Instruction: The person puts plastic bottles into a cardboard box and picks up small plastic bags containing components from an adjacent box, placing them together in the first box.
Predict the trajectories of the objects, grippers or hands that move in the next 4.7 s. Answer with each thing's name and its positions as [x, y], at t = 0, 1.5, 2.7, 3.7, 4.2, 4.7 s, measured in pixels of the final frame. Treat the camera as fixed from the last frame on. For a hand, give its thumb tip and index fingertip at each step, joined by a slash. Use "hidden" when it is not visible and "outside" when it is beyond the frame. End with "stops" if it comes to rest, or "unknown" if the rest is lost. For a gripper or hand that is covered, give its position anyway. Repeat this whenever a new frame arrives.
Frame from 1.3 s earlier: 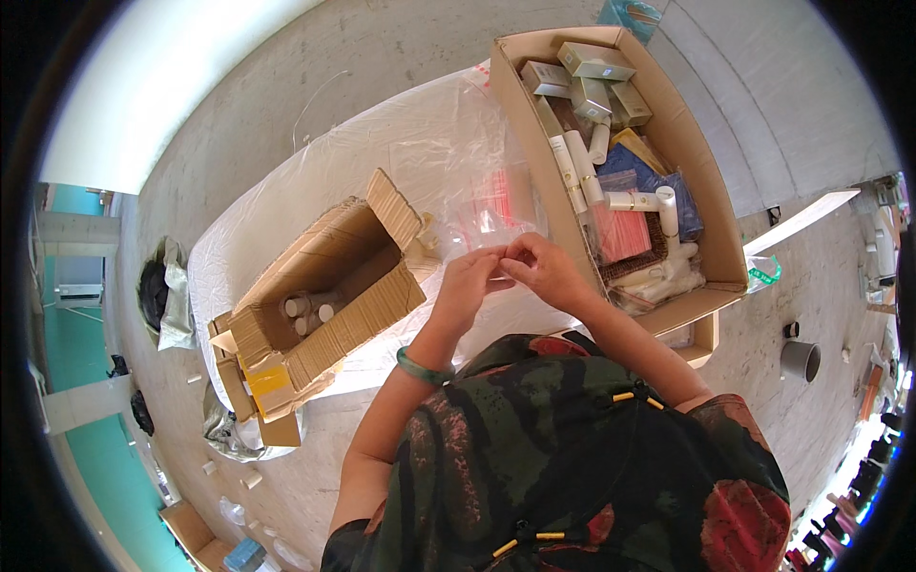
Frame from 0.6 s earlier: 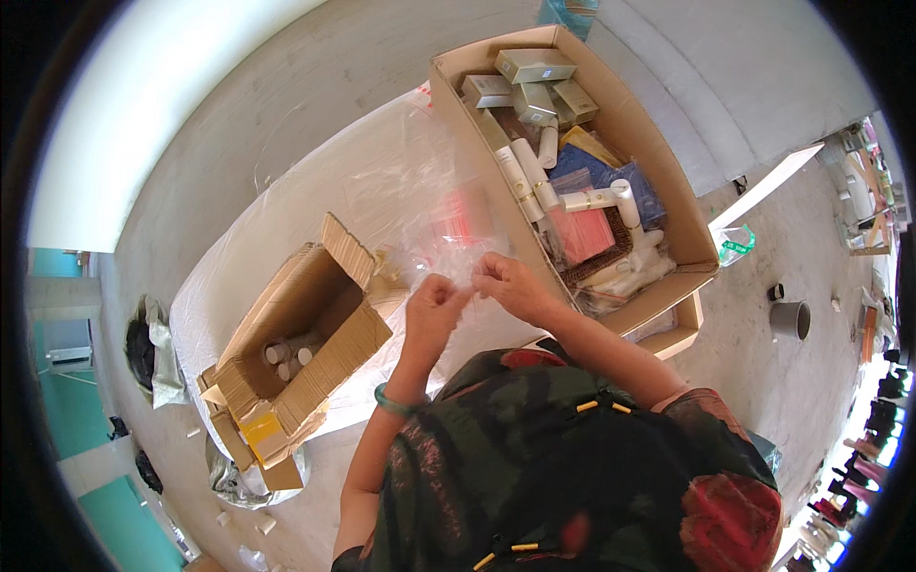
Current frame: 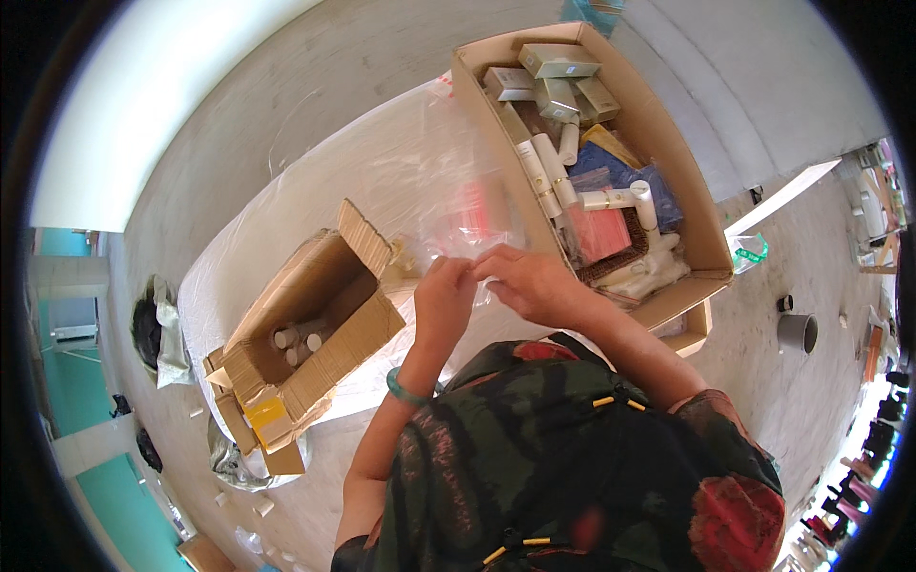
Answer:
white bottle with gold band: [644, 204] [642, 201] [491, 239] [457, 294] [463, 289] [462, 286]
clear plastic zip bag: [465, 249] [444, 240] [466, 265] [464, 285] stops
left hand: [468, 275]/[468, 266] [454, 298]/[444, 259] [456, 289]/[449, 250] [480, 301]/[472, 257] [468, 313]/[466, 273] [446, 302]/[419, 247]
right hand: [493, 288]/[484, 274] [643, 213]/[653, 200] [548, 260]/[541, 230] [489, 291]/[478, 262] [511, 303]/[486, 246] [483, 305]/[472, 262]

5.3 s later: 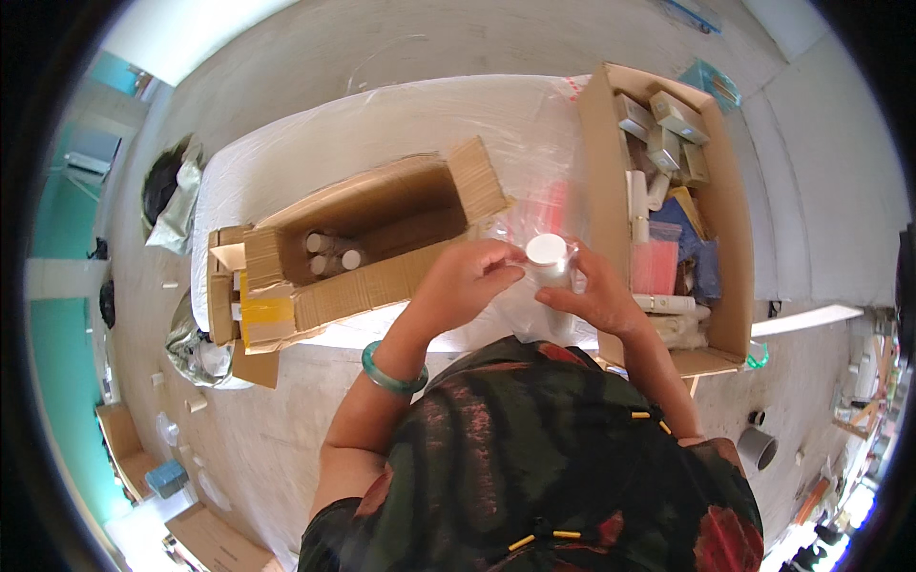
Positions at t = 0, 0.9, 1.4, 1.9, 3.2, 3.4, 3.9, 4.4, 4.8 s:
white bottle with gold band: [548, 259] [335, 184] [335, 219] [344, 233] [363, 228] [358, 231] [361, 232] [359, 236] [357, 239]
clear plastic zip bag: [544, 276] [320, 220] [336, 237] hidden hidden hidden hidden hidden hidden
left hand: [521, 280]/[526, 256] [313, 196]/[296, 162] [330, 218]/[314, 211] [346, 233]/[331, 230] [347, 251]/[357, 226] [339, 244]/[344, 230] [348, 238]/[351, 226] [350, 238]/[347, 236] [348, 243]/[342, 222]
right hand: [540, 298]/[547, 246] [501, 255]/[500, 182] [524, 273]/[524, 233] [521, 272]/[520, 238] [525, 273]/[525, 243] [525, 274]/[524, 244] [522, 274]/[519, 245] stops

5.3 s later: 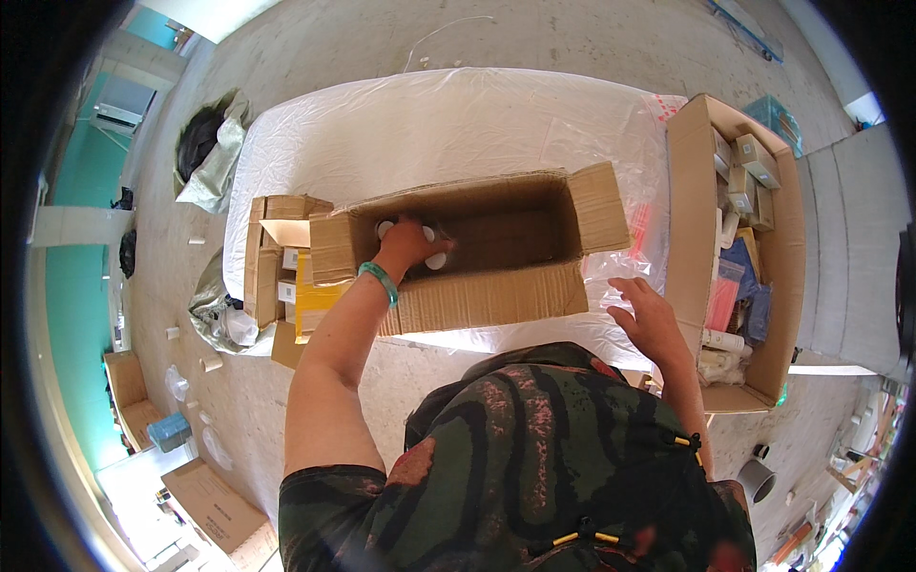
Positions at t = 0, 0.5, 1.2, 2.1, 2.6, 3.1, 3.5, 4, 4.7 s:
white bottle with gold band: [431, 236] [475, 244] [474, 229] [472, 244] [473, 254] [423, 233] [421, 223] [428, 224] [496, 231]
narrow open cardboard box: [471, 245] [469, 244] [477, 232] [480, 265] [473, 275] [456, 243] [456, 243] [472, 233] [542, 251]
white bottle in clear bag: [437, 259] [428, 262] hidden hidden hidden hidden hidden [433, 248] [498, 258]
left hand: [443, 246]/[421, 225] [421, 251]/[421, 230] [510, 252]/[510, 249] [430, 248]/[439, 231] [439, 256]/[444, 240] [426, 259]/[430, 252] [414, 251]/[419, 236] [409, 243]/[419, 223] [478, 241]/[490, 230]
right hand: [613, 311]/[616, 284] [563, 257]/[574, 247] [566, 263]/[576, 262] [517, 259]/[502, 252] [494, 263]/[491, 256] [435, 239]/[425, 221] [455, 226]/[441, 212] [600, 204]/[602, 199] [683, 244]/[677, 236]

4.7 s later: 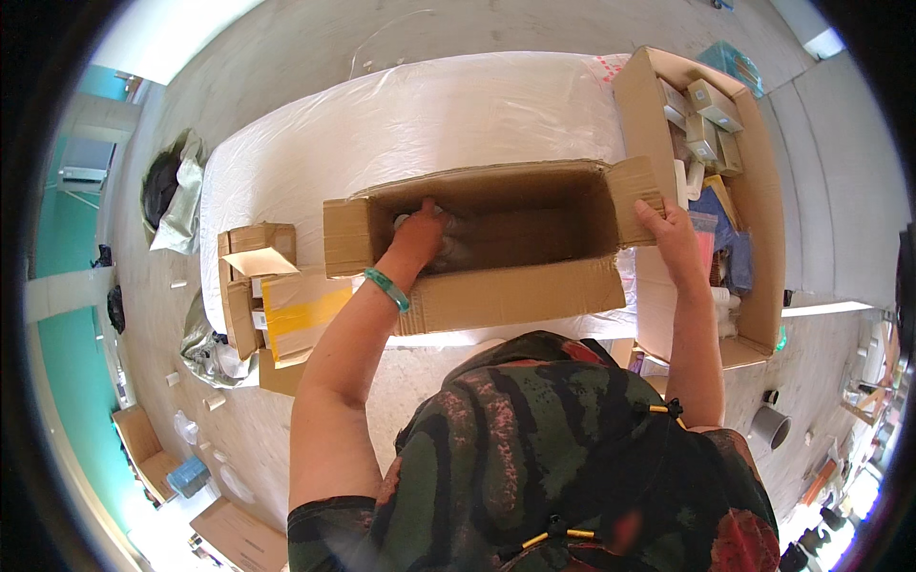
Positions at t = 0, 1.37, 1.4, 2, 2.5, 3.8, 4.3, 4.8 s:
white bottle with gold band: [708, 295] [708, 295] [708, 295] [708, 295] [708, 295] [708, 295] [677, 291] [702, 263]
clear plastic zip bag: hidden [616, 276] [613, 274] [604, 272] [713, 285] [697, 262] [680, 268] [677, 272]
left hand: [432, 237]/[442, 224] [437, 244]/[441, 215] [440, 242]/[443, 213] [552, 298]/[560, 273] [684, 319]/[690, 296] [675, 258]/[677, 245] [668, 266]/[669, 248] [664, 268]/[664, 250]
right hand: [639, 203]/[634, 196] [637, 262]/[633, 253] [621, 268]/[618, 257] [608, 280]/[607, 270] [730, 283]/[724, 268] [714, 282]/[712, 265] [689, 296]/[688, 285] [697, 287]/[710, 267]

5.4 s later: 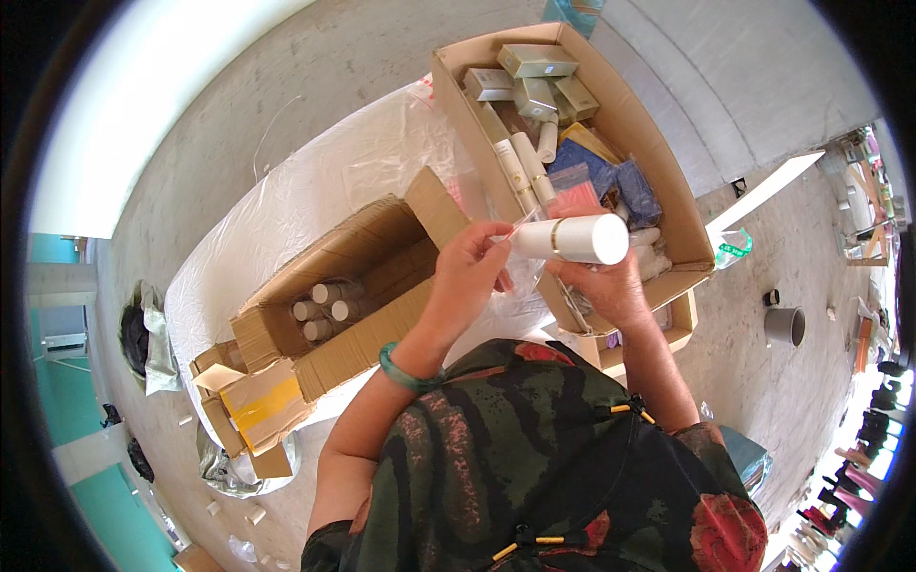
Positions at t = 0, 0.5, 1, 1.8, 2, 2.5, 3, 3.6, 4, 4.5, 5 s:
white bottle with gold band: [567, 239] [544, 248] [544, 260] [471, 278] [400, 280] [329, 305] [336, 317] [349, 292] [341, 260] [350, 277] [362, 284]
clear plastic zip bag: [518, 265] [517, 275] [522, 272] [449, 283] [380, 292] [303, 304] [308, 305] [327, 303] [330, 271] [352, 292] [365, 292]
left hand: [508, 244]/[513, 232] [516, 251]/[528, 231] [503, 238]/[519, 211] [437, 262]/[449, 213] [372, 267]/[360, 201] [272, 256]/[271, 226] [278, 269]/[279, 237] [311, 268]/[312, 246] [357, 277]/[324, 231] [356, 274]/[344, 249] [353, 273]/[355, 263]
right hand: [548, 269]/[561, 217] [525, 289]/[517, 250] [569, 281]/[555, 209] [484, 223]/[500, 210] [404, 224]/[405, 201] [326, 264]/[307, 246] [363, 331]/[319, 271] [361, 310]/[342, 263] [365, 276]/[328, 222] [399, 261]/[372, 206] [466, 250]/[449, 211]

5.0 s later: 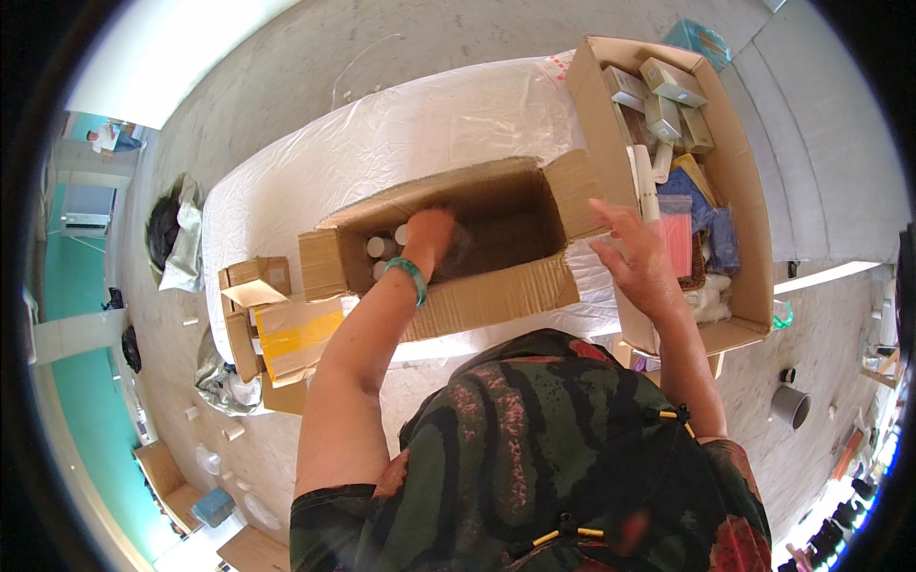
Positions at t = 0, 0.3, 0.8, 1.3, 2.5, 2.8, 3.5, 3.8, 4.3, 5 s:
clear plastic zip bag: hidden hidden hidden [643, 239] [623, 201] [661, 200] [650, 249] [639, 258] [621, 267] [616, 268]
left hand: [444, 226]/[447, 217] [443, 234]/[443, 219] [431, 230]/[418, 215] [478, 250]/[474, 236] [529, 279]/[522, 251] [616, 258]/[614, 231] [625, 243]/[622, 234] [621, 263]/[621, 252] [606, 273]/[606, 268] [595, 288]/[605, 269]
right hand: [599, 247]/[597, 204] [636, 234]/[640, 195] [690, 208]/[696, 185] [653, 214]/[653, 210] [645, 230]/[634, 215] [688, 236]/[677, 214] [691, 272]/[680, 259] [635, 300]/[640, 282] [664, 220]/[659, 215] [645, 209]/[651, 204]

